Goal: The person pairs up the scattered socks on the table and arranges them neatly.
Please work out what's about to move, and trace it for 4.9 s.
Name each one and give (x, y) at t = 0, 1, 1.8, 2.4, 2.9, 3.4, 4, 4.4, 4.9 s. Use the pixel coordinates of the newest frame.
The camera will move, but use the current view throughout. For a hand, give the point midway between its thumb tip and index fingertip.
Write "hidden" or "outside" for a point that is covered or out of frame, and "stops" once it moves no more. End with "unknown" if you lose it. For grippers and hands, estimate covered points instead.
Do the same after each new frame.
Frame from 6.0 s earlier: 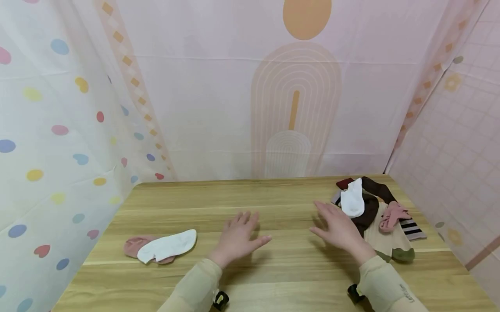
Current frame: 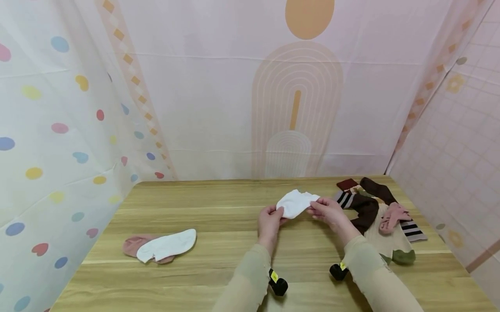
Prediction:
white ankle sock: (296, 204) (285, 210) (282, 212) (274, 206) (270, 200) (271, 199) (268, 198) stops
left hand: (271, 207) (259, 209) (253, 208) (244, 205) (240, 197) (242, 192) (251, 213) (249, 213) (248, 209)
right hand: (299, 203) (295, 200) (288, 208) (283, 202) (278, 196) (276, 194) (272, 203) stops

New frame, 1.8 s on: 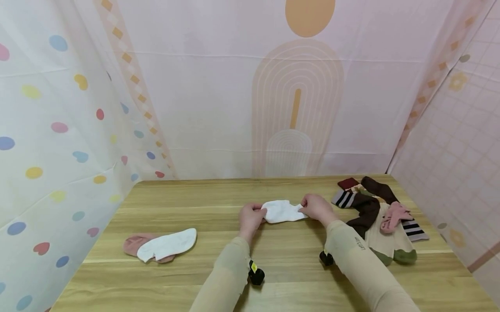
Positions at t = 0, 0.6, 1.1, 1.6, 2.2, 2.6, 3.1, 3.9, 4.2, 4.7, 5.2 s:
white ankle sock: (283, 211) (275, 206) (271, 199) (271, 198) (268, 198) (268, 198) (268, 195) stops
left hand: (254, 208) (244, 205) (240, 197) (242, 192) (251, 212) (250, 212) (249, 208) (248, 206) (247, 200) (248, 201) (235, 211)
right hand: (289, 208) (283, 201) (279, 195) (277, 193) (272, 202) (271, 204) (269, 202) (270, 201) (270, 200) (269, 200) (263, 209)

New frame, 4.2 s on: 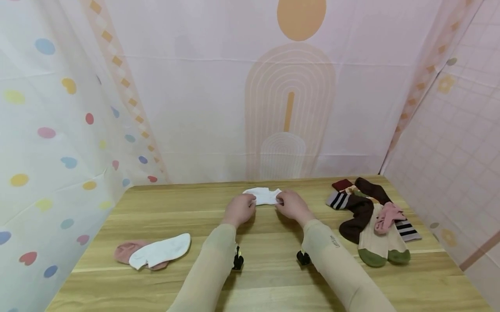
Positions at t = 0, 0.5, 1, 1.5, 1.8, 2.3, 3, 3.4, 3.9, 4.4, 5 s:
white ankle sock: (161, 250) (161, 250) (161, 250) (161, 250) (161, 250) (161, 250) (171, 248) (172, 250) (178, 246) (187, 237) (188, 229)
pink ankle sock: (130, 250) (130, 250) (130, 250) (130, 250) (130, 250) (130, 250) (130, 250) (130, 250) (171, 263) (188, 254) (197, 238)
left hand: (242, 203) (243, 204) (230, 214) (208, 218) (197, 221) (186, 224) (180, 234) (177, 239) (182, 227) (187, 215) (178, 205)
right hand: (265, 202) (264, 203) (258, 212) (254, 217) (250, 219) (244, 217) (231, 223) (226, 227) (218, 233) (204, 241) (197, 241)

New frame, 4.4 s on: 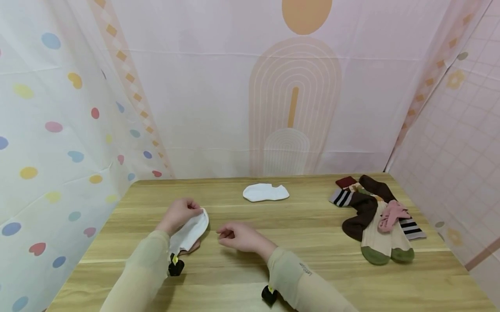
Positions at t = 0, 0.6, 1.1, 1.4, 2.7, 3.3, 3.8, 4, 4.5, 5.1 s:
white ankle sock: (189, 232) (190, 224) (190, 223) (190, 223) (210, 214) (223, 208) (237, 204) (243, 203) (258, 201) (265, 203)
pink ankle sock: (191, 249) (179, 242) stops
left hand: (190, 210) (181, 200) (176, 200) (175, 199) (184, 190) (187, 191) (205, 193) (211, 196) (227, 199) (237, 204)
right hand: (207, 236) (200, 236) (192, 236) (189, 232) (198, 221) (216, 209) (235, 200) (242, 198) (257, 195) (266, 197)

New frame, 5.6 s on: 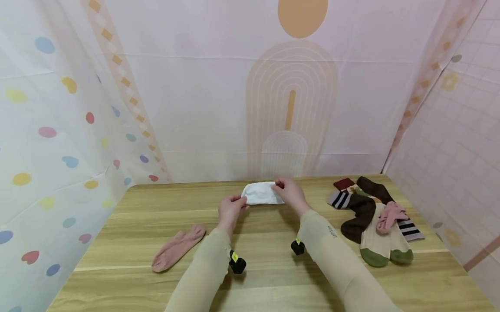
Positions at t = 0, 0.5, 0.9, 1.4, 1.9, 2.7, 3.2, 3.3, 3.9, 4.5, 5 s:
left hand: (235, 197) (235, 196) (235, 195) (236, 196) (236, 197) (234, 197) (243, 191) (247, 194) (246, 201) stops
right hand: (262, 186) (261, 184) (261, 185) (262, 187) (260, 187) (261, 183) (263, 187) (261, 189) (258, 199) stops

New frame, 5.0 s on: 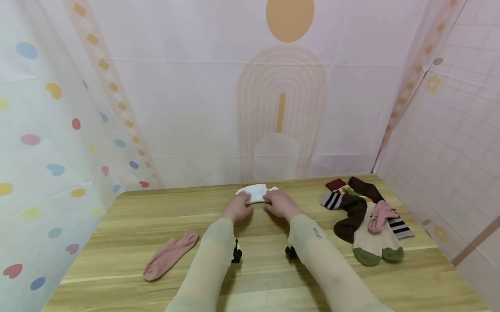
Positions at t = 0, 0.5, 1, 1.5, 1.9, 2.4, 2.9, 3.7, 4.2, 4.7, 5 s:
left hand: (241, 202) (240, 198) (236, 196) (234, 202) (230, 207) (225, 215) (211, 222) (188, 236) (168, 238) (145, 243) (139, 249)
right hand: (252, 201) (252, 201) (253, 198) (259, 203) (259, 208) (256, 213) (249, 217) (237, 224) (227, 229) (216, 233) (210, 237)

